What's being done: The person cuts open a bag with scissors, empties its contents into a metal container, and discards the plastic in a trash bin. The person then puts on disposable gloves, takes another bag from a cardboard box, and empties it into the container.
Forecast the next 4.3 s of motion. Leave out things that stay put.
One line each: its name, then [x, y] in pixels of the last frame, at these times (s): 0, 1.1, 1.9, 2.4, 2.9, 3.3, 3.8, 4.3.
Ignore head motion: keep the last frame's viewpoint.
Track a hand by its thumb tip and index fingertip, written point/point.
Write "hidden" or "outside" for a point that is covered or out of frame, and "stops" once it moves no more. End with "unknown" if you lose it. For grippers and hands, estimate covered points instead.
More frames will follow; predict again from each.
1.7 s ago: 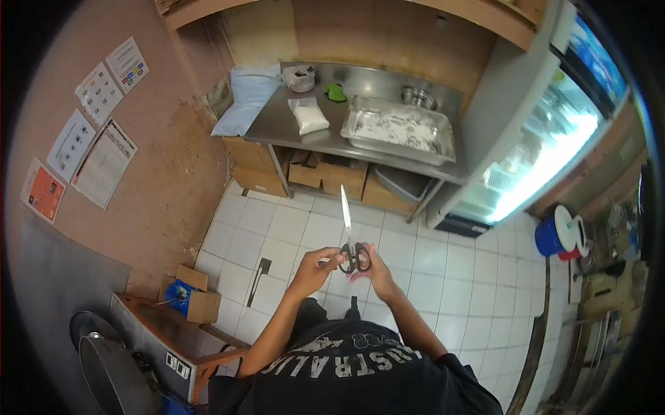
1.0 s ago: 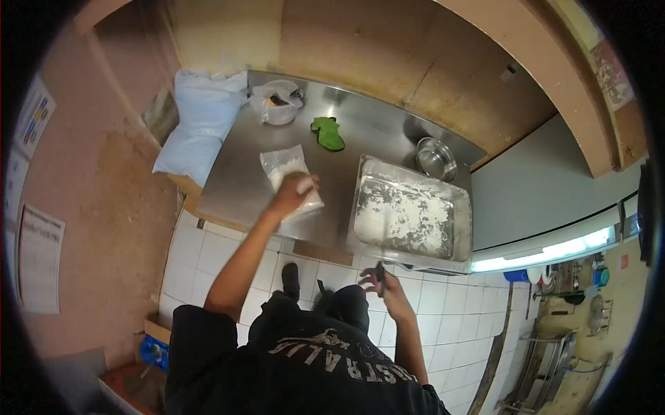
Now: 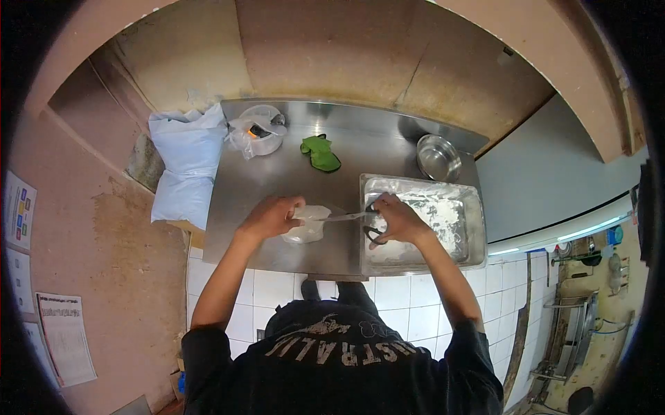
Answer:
black-handled scissors: [359, 217] [335, 214] [328, 215] [310, 222] [307, 220] [319, 198] [317, 203] [315, 208]
clear plastic flour bag: [306, 224] [300, 228] [303, 228] [298, 236] [299, 235] [296, 234] [282, 233] [279, 234]
left hand: [304, 220]/[294, 215] [311, 221]/[315, 217] [302, 216]/[307, 210] [297, 217]/[302, 211] [284, 212]/[286, 206] [266, 210]/[269, 208] [263, 211]/[263, 208] [259, 207]/[260, 204]
right hand: [375, 244]/[378, 209] [352, 238]/[354, 210] [336, 227]/[340, 201] [320, 242]/[323, 213] [322, 240]/[321, 211] [316, 200]/[330, 202] [288, 230]/[285, 216] [291, 229]/[295, 227]

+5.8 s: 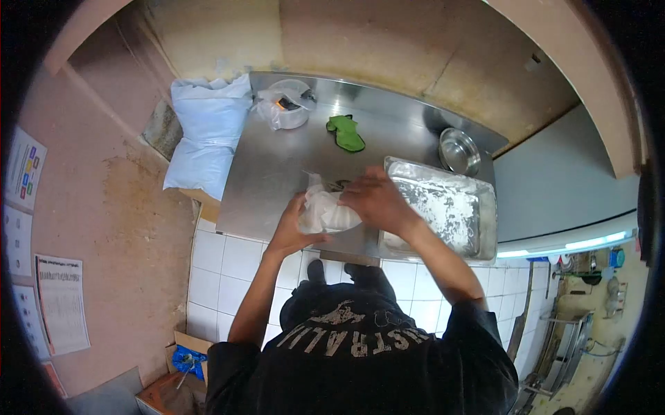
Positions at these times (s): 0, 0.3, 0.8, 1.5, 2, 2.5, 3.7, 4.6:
clear plastic flour bag: [325, 210] [397, 210] [450, 240] [480, 214] [488, 210] [488, 208] [486, 204] [488, 202]
left hand: [327, 232]/[313, 193] [398, 242]/[381, 197] [443, 227]/[446, 238] [461, 215]/[454, 224] [445, 216]/[439, 216] [443, 216]/[437, 216] [438, 213]/[432, 215] [432, 215]/[425, 217]
right hand: [348, 207]/[346, 203] [420, 199]/[422, 197] [456, 271]/[470, 230] [487, 232]/[494, 204] [502, 226]/[505, 202] [502, 222]/[504, 198] [501, 215]/[505, 197] [516, 210]/[519, 190]

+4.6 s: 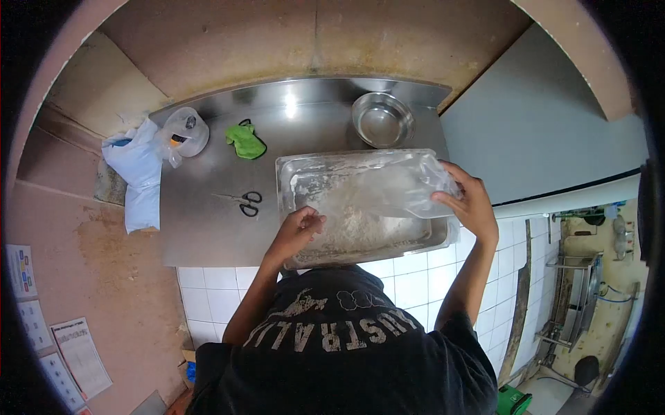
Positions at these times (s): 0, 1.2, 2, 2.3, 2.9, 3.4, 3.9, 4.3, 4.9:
clear plastic flour bag: [393, 192] [400, 221] [373, 242] [422, 289] [486, 387] [509, 384] [524, 402] [534, 396] [546, 395]
left hand: [324, 220]/[320, 223] [362, 216]/[382, 239] [346, 257]/[341, 251] [389, 305]/[387, 287] [482, 386]/[485, 382] [506, 382]/[508, 380] [526, 394]/[527, 392] [535, 392]/[536, 391] [546, 392]/[546, 391]
right hand: [430, 201]/[438, 167] [436, 249]/[433, 225] [408, 353]/[410, 341] [436, 381]/[441, 369] outside/[473, 410] [430, 399]/[427, 399] [466, 404]/[463, 402] [482, 411]/[480, 411] [502, 413]/[500, 411]

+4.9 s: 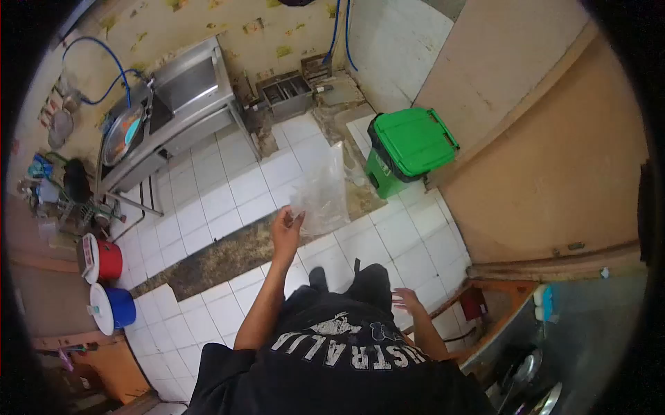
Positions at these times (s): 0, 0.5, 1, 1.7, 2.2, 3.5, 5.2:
clear plastic flour bag: [320, 195] [360, 151] [380, 145] hidden hidden hidden hidden
green trash bin lid: [415, 140] [415, 140] [425, 126] [426, 127] [414, 142] stops
left hand: [302, 215]/[300, 213] [350, 165]/[347, 164] [375, 149]/[372, 151] [379, 162]/[374, 163] [269, 236]/[283, 224] outside/[360, 414] outside
right hand: [396, 291]/[394, 289] [410, 177]/[406, 181] [450, 146]/[441, 150] [454, 142]/[443, 146] [382, 177]/[379, 182] outside outside

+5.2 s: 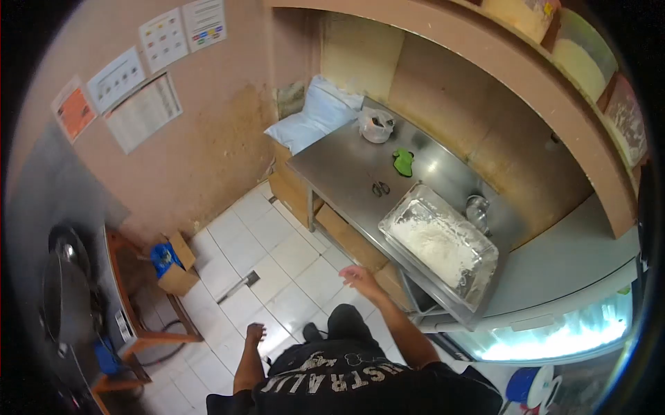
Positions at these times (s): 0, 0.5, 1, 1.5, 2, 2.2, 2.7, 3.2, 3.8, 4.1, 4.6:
clear disposable glove: [368, 124] [368, 124] [356, 131] [337, 130] [358, 135] [366, 133] [378, 144] [371, 147] [361, 151] [370, 142] [356, 156]
left hand: [263, 324]/[266, 325] [265, 237]/[268, 241] [295, 147]/[297, 154] [347, 121]/[356, 120] [357, 118]/[357, 121] [359, 111]/[360, 117] [361, 128]/[364, 134] [362, 136]/[364, 138] [357, 143]/[354, 139] [365, 139]/[371, 144] [369, 161]/[375, 167]
right hand: [344, 279]/[341, 275] [368, 140]/[363, 145] [365, 134]/[366, 135] [351, 118]/[352, 120] [373, 133]/[378, 137] [385, 130]/[386, 134] [398, 140]/[402, 142] [389, 150]/[398, 148] [367, 152]/[366, 157] [358, 141]/[361, 136] [346, 185]/[348, 182]

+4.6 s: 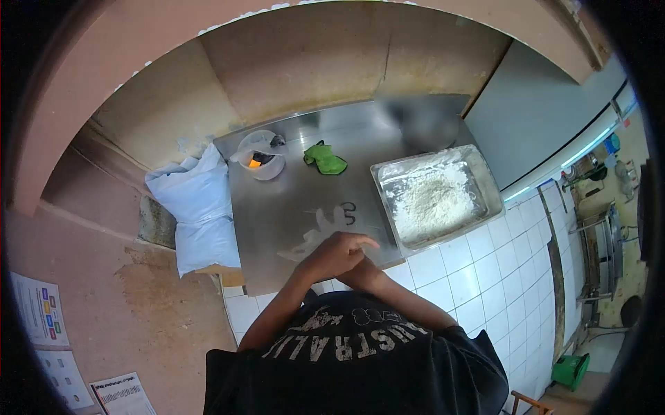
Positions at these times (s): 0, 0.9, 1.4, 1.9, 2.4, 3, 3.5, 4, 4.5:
clear disposable glove: [317, 237] [376, 214] hidden hidden hidden hidden hidden hidden hidden
left hand: [362, 248]/[371, 243] [374, 248]/[367, 250] [385, 268]/[377, 266] [377, 242]/[382, 223] [371, 241]/[374, 228] [387, 275]/[390, 269] [375, 281]/[371, 276] [383, 316]/[382, 312] [416, 340]/[416, 333]
right hand: [337, 264]/[332, 257] [395, 212]/[378, 199] [403, 212]/[374, 202] [379, 211]/[353, 205] [339, 242]/[345, 215] [337, 226]/[328, 216] [406, 219]/[386, 204] [430, 263]/[401, 243] [440, 294]/[434, 290]

